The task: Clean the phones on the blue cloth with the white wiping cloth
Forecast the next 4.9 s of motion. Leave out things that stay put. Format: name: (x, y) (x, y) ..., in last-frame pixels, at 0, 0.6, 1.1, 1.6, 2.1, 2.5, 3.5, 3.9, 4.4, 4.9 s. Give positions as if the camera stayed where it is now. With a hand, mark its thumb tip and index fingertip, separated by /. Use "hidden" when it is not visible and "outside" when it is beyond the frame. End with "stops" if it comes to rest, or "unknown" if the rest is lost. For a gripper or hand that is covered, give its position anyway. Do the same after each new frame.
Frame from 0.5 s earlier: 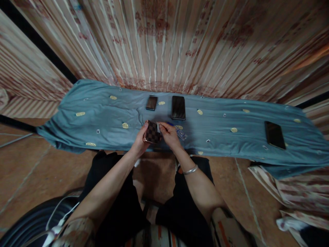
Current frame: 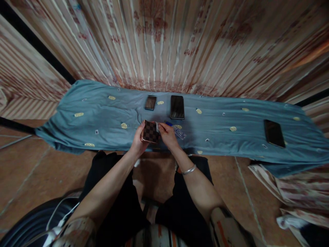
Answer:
flip phone with checkered case: (150, 132) (146, 130) (143, 128) (149, 132) (148, 130) (145, 126) (149, 128) (150, 127) (149, 130) (148, 134)
white wiping cloth: (158, 128) (155, 128) (151, 132) (152, 138) (151, 142) (152, 135) (153, 138) (156, 138) (160, 132) (149, 127)
left hand: (145, 122)/(153, 122) (141, 118)/(144, 124) (137, 117)/(144, 121) (150, 121)/(147, 119) stops
right hand: (157, 125)/(152, 125) (155, 127)/(151, 126) (152, 132)/(149, 136) (148, 136)/(147, 140) (149, 140)/(148, 140) (155, 136)/(147, 133) (151, 135)/(148, 134) (155, 132)/(152, 129) (158, 129)/(154, 126) (154, 132)/(150, 122)

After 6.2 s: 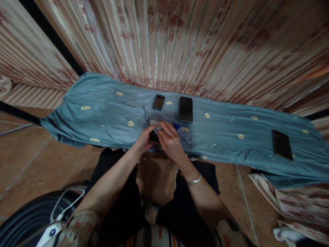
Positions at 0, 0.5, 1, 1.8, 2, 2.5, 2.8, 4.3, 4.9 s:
flip phone with checkered case: (155, 136) (155, 135) (156, 132) (157, 127) (155, 127) (152, 127) (155, 124) (160, 126) (161, 126)
white wiping cloth: (155, 126) (155, 131) (158, 122) (164, 125) (159, 125) (156, 123) (159, 124) (161, 124) (165, 131)
left hand: (158, 126)/(158, 127) (153, 123)/(157, 126) (156, 124)/(158, 124) (151, 120)/(157, 121) (150, 122)/(156, 121) (151, 122)/(155, 118) (152, 120)/(156, 116) (156, 121)/(161, 120) (156, 122)/(162, 122)
right hand: (160, 134)/(154, 134) (158, 134)/(152, 128) (158, 131)/(152, 125) (162, 128)/(160, 123) (157, 128)/(155, 123) (153, 129)/(155, 118) (154, 132)/(157, 120) (163, 132)/(158, 123) (167, 132)/(159, 126)

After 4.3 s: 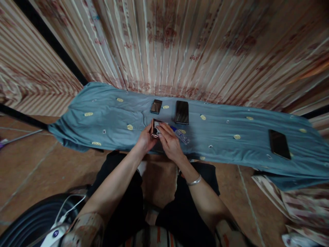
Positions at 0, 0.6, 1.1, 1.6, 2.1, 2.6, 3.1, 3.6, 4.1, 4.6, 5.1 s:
flip phone with checkered case: (157, 128) (158, 129) (157, 130) (158, 131) (157, 131) (157, 131) (158, 131) (159, 132) (164, 132) (171, 139) (172, 140)
white wiping cloth: (158, 127) (161, 133) (157, 134) (157, 135) (156, 135) (157, 133) (159, 132) (160, 131) (172, 127) (183, 122) (181, 122)
left hand: (153, 125)/(158, 123) (154, 125)/(159, 125) (155, 124)/(157, 126) (153, 125)/(157, 128) (153, 126)/(155, 127) (153, 126)/(156, 126) (155, 124)/(157, 126) (156, 124)/(157, 125) (161, 127)/(166, 127) (166, 135)/(170, 132) (169, 140)/(174, 136)
right hand: (160, 134)/(155, 126) (163, 134)/(156, 128) (157, 138)/(155, 128) (158, 138)/(156, 128) (157, 138)/(155, 129) (156, 137)/(156, 128) (159, 137)/(157, 127) (161, 135)/(159, 125) (174, 128)/(170, 121) (187, 121)/(180, 119) (184, 120)/(177, 122)

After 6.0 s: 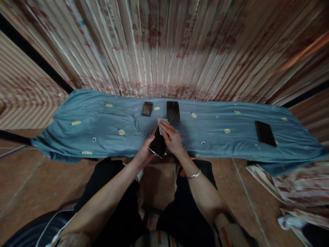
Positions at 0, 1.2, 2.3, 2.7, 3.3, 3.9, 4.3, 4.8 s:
flip phone with checkered case: (159, 142) (158, 136) (155, 129) (165, 128) (163, 119) (164, 119) (164, 119) (165, 132)
white wiping cloth: (162, 125) (164, 123) (158, 124) (167, 117) (161, 122) (168, 122) (169, 122) (166, 121)
left hand: (156, 136)/(160, 131) (156, 131)/(160, 125) (150, 125)/(155, 120) (158, 121)/(167, 117) (152, 116)/(165, 117) unknown
right hand: (162, 130)/(156, 124) (165, 128)/(162, 118) (160, 130)/(154, 122) (166, 126)/(161, 114) (163, 131)/(157, 121) (169, 131)/(163, 120) (170, 130)/(165, 120) (166, 130)/(160, 120)

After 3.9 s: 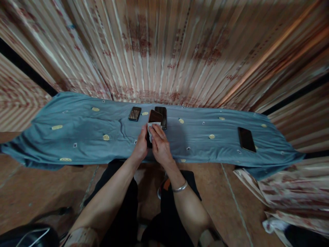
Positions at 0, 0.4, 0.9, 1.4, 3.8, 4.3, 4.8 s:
flip phone with checkered case: (148, 126) (148, 126) (149, 138) hidden hidden (141, 132) (144, 133)
white wiping cloth: (153, 128) (154, 129) (150, 127) (149, 129) (154, 128) (147, 133) (143, 132)
right hand: (153, 138)/(148, 127) (154, 136)/(150, 126) (150, 136)/(144, 126) (147, 137)/(142, 126) (154, 135)/(152, 125) (148, 141)/(145, 131) (144, 143)/(138, 130)

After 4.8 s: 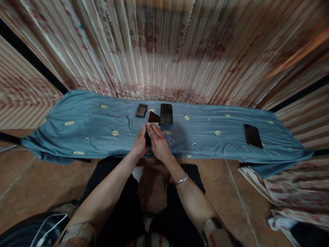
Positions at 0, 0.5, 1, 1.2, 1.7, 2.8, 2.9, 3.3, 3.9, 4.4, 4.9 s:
flip phone with checkered case: (152, 128) (149, 127) (147, 126) (147, 126) (143, 125) (143, 124) (144, 125) (147, 127) (150, 129) (147, 128) (141, 125)
white wiping cloth: (151, 127) (148, 130) (144, 133) (145, 132) (141, 135) (148, 135) (149, 133) (152, 131) (150, 130) (153, 131) (146, 137)
left hand: (144, 124)/(153, 122) (140, 121)/(152, 122) (135, 121)/(149, 120) (136, 120)/(150, 120) (130, 121)/(144, 118) (137, 122)/(140, 119) (139, 123)/(141, 119) (142, 125)/(145, 120) (143, 128)/(148, 126) (142, 125)/(145, 122) (136, 123)/(139, 117)
right hand: (152, 137)/(146, 126) (149, 140)/(142, 129) (146, 144)/(137, 134) (146, 143)/(138, 133) (144, 146)/(135, 137) (151, 141)/(145, 131) (152, 140)/(146, 130) (153, 138)/(149, 128) (151, 139)/(145, 129) (155, 137)/(150, 127) (149, 143)/(144, 133)

